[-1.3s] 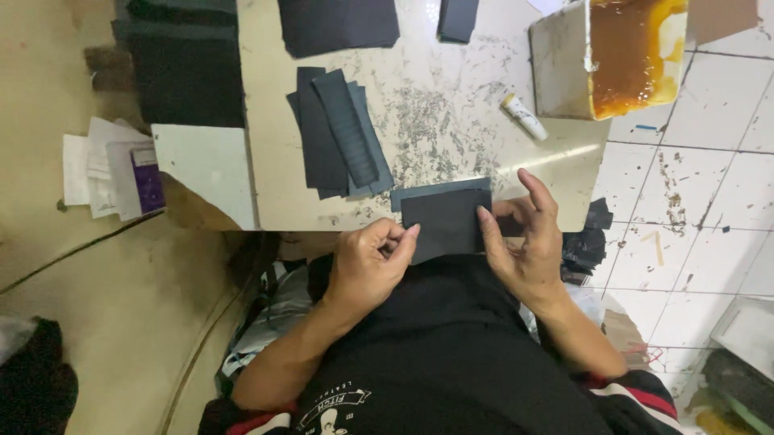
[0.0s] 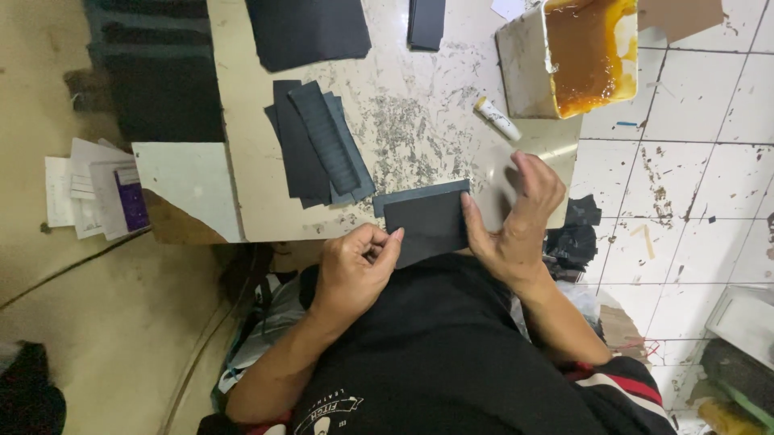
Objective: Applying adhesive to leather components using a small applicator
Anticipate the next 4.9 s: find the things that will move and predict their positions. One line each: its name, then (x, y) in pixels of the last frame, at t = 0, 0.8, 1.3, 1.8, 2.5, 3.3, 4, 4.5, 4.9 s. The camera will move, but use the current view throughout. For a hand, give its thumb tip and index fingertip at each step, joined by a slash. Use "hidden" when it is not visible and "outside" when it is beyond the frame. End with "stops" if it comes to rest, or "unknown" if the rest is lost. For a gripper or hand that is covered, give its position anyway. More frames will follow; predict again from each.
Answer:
black panel with blue-gray leather edge strip: (426, 224) (430, 218) (427, 218) (424, 217) (429, 220) (188, 157) (163, 134) stops
small white glue applicator: (497, 118) (497, 118) (497, 118) (497, 118) (497, 118) (497, 118) (497, 118) (497, 118) (546, 147)
left hand: (397, 235)/(392, 254) (413, 255)/(396, 217) (407, 250)/(398, 214) (408, 249)/(396, 212) (410, 220)/(397, 198) (127, 141)/(73, 116) (114, 94)/(47, 54) (307, 124)/(287, 86) (321, 114)/(306, 80)
right hand: (467, 196)/(519, 154) (463, 193)/(514, 153) (423, 196)/(475, 149) (462, 192)/(509, 150) (516, 175)/(529, 149) (511, 179)/(524, 161) (506, 178)/(516, 161) (490, 149)/(520, 131) (554, 154)/(571, 137)

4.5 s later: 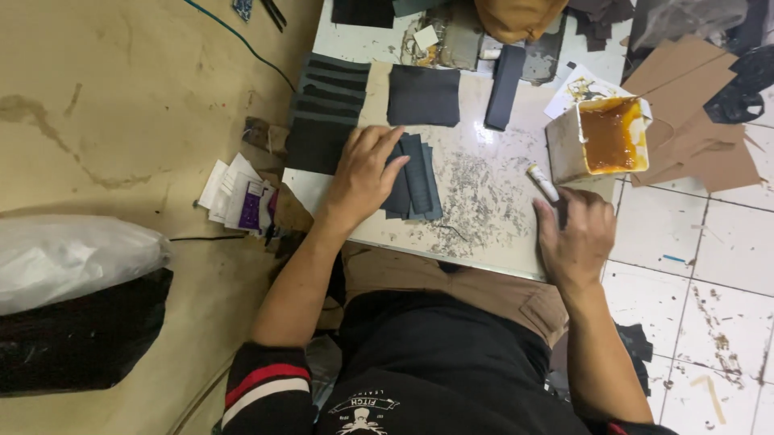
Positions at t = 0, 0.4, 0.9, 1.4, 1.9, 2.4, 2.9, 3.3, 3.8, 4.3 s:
small white glue applicator: (543, 184) (582, 191) (640, 130) (626, 137) (632, 160) (772, 118) (503, 164) (496, 163) (491, 203) (504, 188)
blue-gray leather strip: (416, 174) (416, 174) (416, 174) (416, 179) (476, 219) (476, 208) stops
left hand: (409, 159)/(404, 133) (417, 157)/(414, 135) (414, 157)/(411, 138) (414, 158)/(412, 141) (474, 189)/(477, 183) (473, 189)/(479, 156) (468, 208)/(476, 154) stops
right hand: (538, 205)/(563, 195) (588, 198)/(600, 186) (648, 126)/(650, 109) (631, 127)/(630, 113) (642, 145)/(631, 134) outside (511, 155)/(507, 142) (502, 153)/(499, 140) (497, 198)/(494, 187) (514, 187)/(508, 174)

